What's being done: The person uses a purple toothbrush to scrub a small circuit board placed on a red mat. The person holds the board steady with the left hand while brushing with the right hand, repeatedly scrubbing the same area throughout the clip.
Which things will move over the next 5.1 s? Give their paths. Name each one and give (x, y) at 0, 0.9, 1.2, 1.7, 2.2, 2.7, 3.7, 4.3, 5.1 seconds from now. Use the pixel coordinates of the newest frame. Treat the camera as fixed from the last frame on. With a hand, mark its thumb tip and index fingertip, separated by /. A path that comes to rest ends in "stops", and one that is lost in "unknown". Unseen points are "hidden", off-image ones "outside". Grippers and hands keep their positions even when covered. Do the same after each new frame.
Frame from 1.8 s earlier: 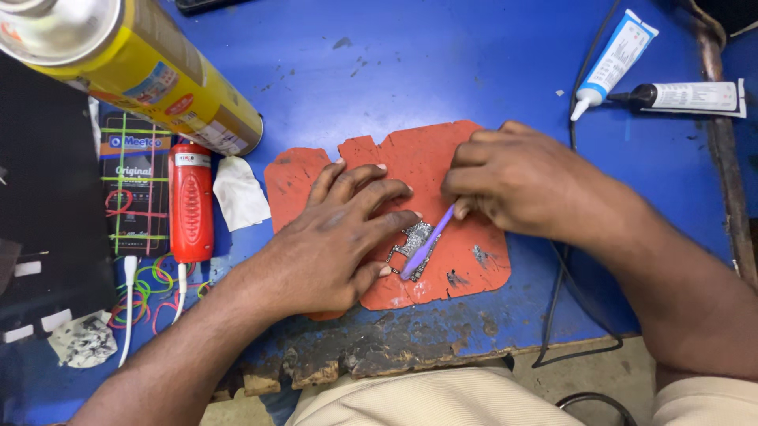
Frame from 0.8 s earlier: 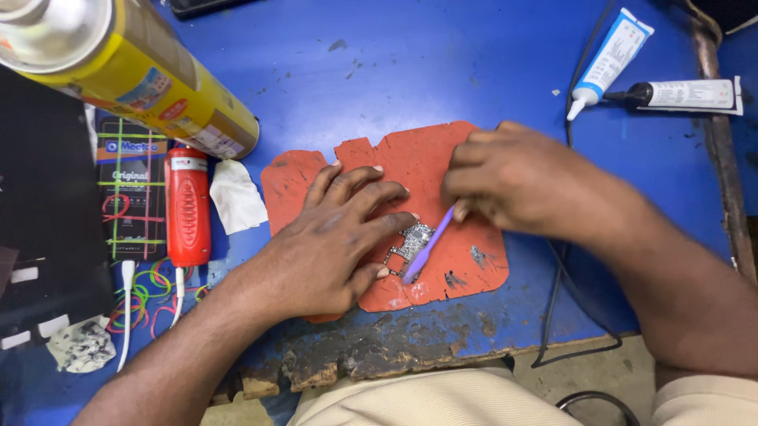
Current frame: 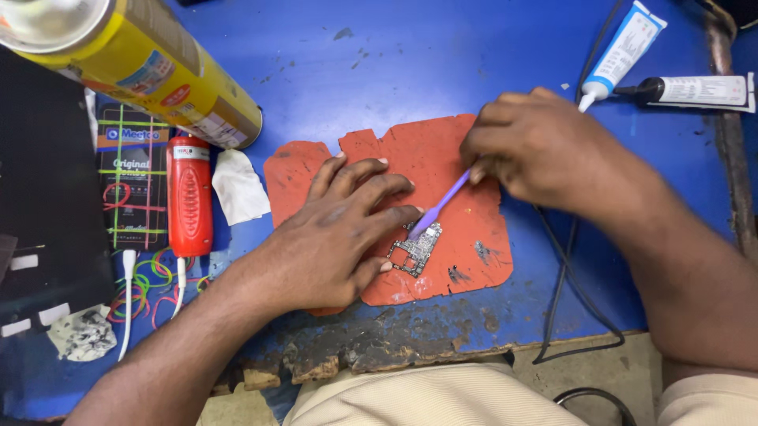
purple toothbrush: (442, 205) (444, 203) (448, 200) (433, 234) (439, 232) (452, 222) (451, 225) (436, 221) (425, 230)
right hand: (474, 178)/(465, 166) (474, 177)/(464, 166) (481, 169)/(475, 162) (487, 202)/(465, 187) (492, 202)/(472, 190) (478, 185)/(463, 179) (483, 193)/(472, 183) (474, 190)/(457, 178) (479, 197)/(460, 180)

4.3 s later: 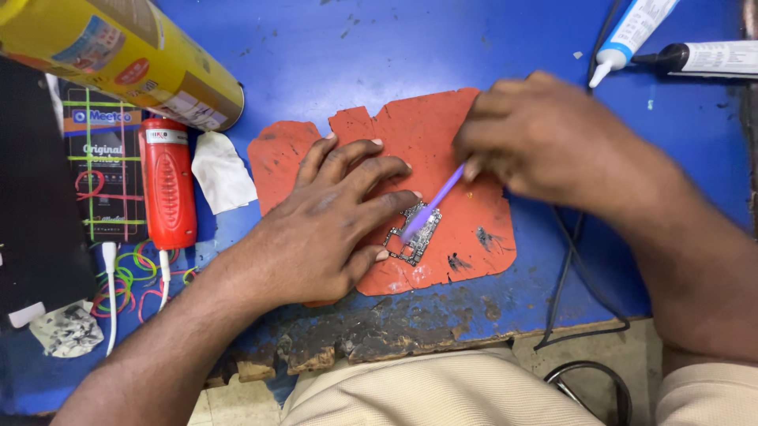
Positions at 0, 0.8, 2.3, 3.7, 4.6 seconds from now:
purple toothbrush: (434, 205) (423, 214) (445, 181) (428, 209) (451, 187)
right hand: (474, 171)/(456, 158) (480, 178)/(460, 160) (488, 152)/(479, 138) (483, 171)/(465, 162) (484, 160)/(474, 144)

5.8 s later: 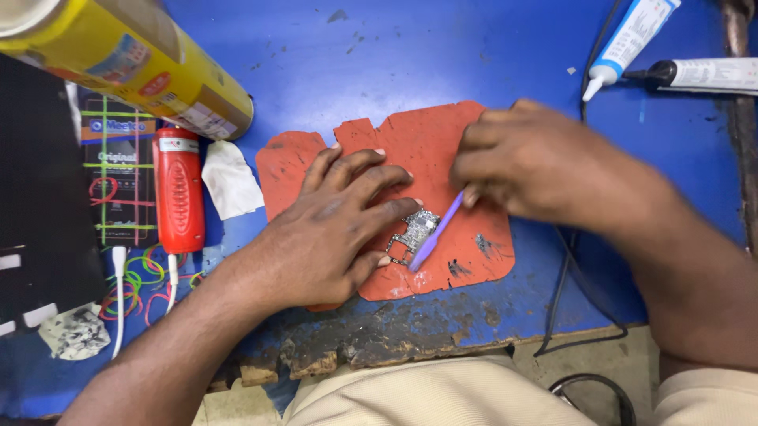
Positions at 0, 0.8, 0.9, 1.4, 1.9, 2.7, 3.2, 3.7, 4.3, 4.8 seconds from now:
purple toothbrush: (438, 232) (458, 196) (444, 212) (434, 205) (427, 212) (436, 200) (426, 208) (443, 196) (428, 213) (439, 199)
right hand: (496, 197)/(479, 186) (488, 168)/(475, 151) (484, 179)/(463, 167) (480, 175)/(460, 162) (481, 178)/(463, 167) (477, 169)/(460, 161) (490, 172)/(464, 158) (480, 167)/(477, 153) (480, 178)/(477, 171) (483, 165)/(479, 159)

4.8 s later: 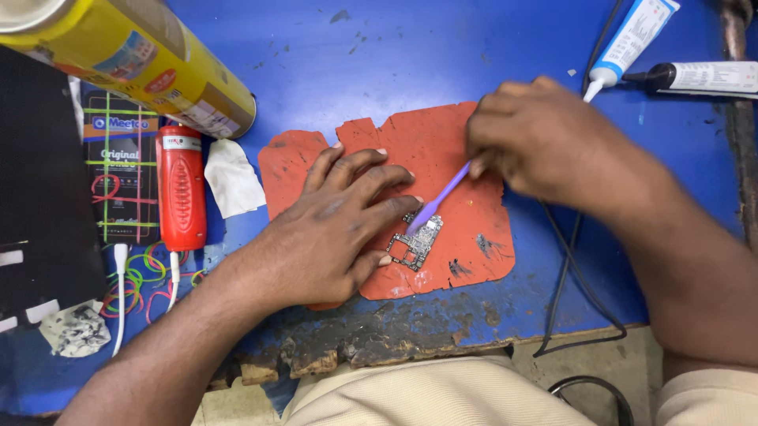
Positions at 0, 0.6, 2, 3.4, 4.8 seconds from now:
purple toothbrush: (439, 199) (448, 191) (437, 211) (430, 226) (441, 218)
right hand: (483, 165)/(479, 159) (484, 165)/(483, 151) (488, 173)/(476, 168) (487, 183)/(476, 172) (483, 184)/(475, 178)

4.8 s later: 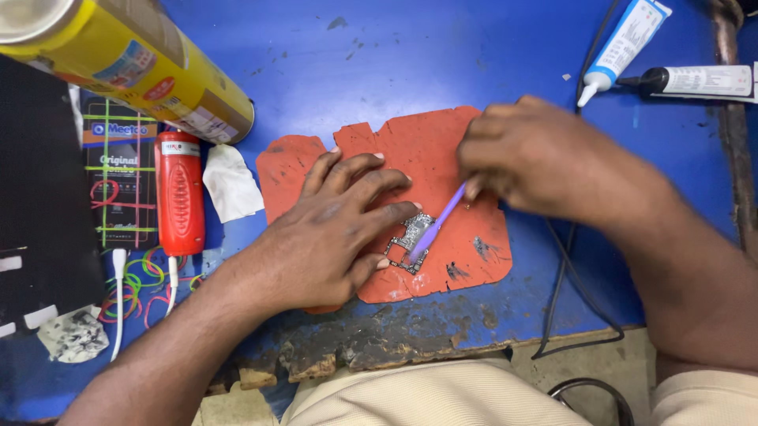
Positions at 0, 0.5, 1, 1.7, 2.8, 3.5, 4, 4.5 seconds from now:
purple toothbrush: (439, 222) (436, 205) (430, 218) (438, 201) (430, 204) (426, 214) (440, 198) (430, 214)
right hand: (481, 189)/(473, 182) (480, 174)/(473, 168) (478, 186)/(470, 179) (473, 173)/(469, 168) (480, 169)/(470, 161) (485, 179)/(474, 171) (480, 174)/(473, 162) (485, 181)/(477, 170)

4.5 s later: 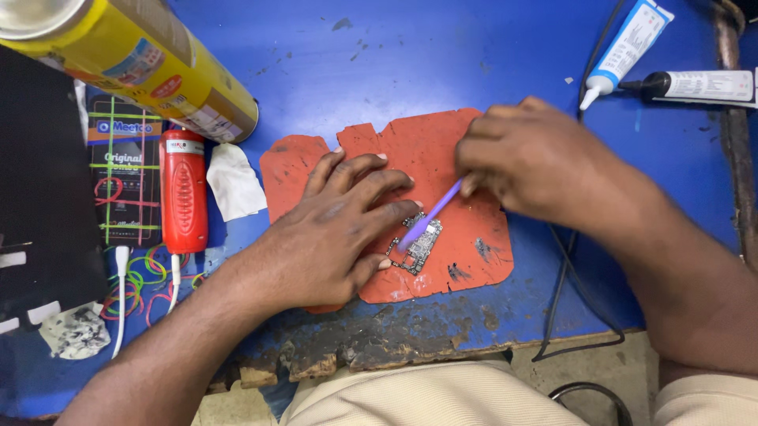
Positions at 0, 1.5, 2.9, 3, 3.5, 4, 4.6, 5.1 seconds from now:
purple toothbrush: (431, 215) (449, 201) (448, 199) (431, 225) (447, 216) (435, 244) (437, 211) (438, 215)
right hand: (487, 183)/(478, 172) (476, 176)/(465, 165) (473, 177)/(475, 160) (485, 193)/(474, 184) (478, 185)/(475, 178) (477, 206)/(470, 192) (478, 181)/(469, 172) (471, 188)/(464, 178)

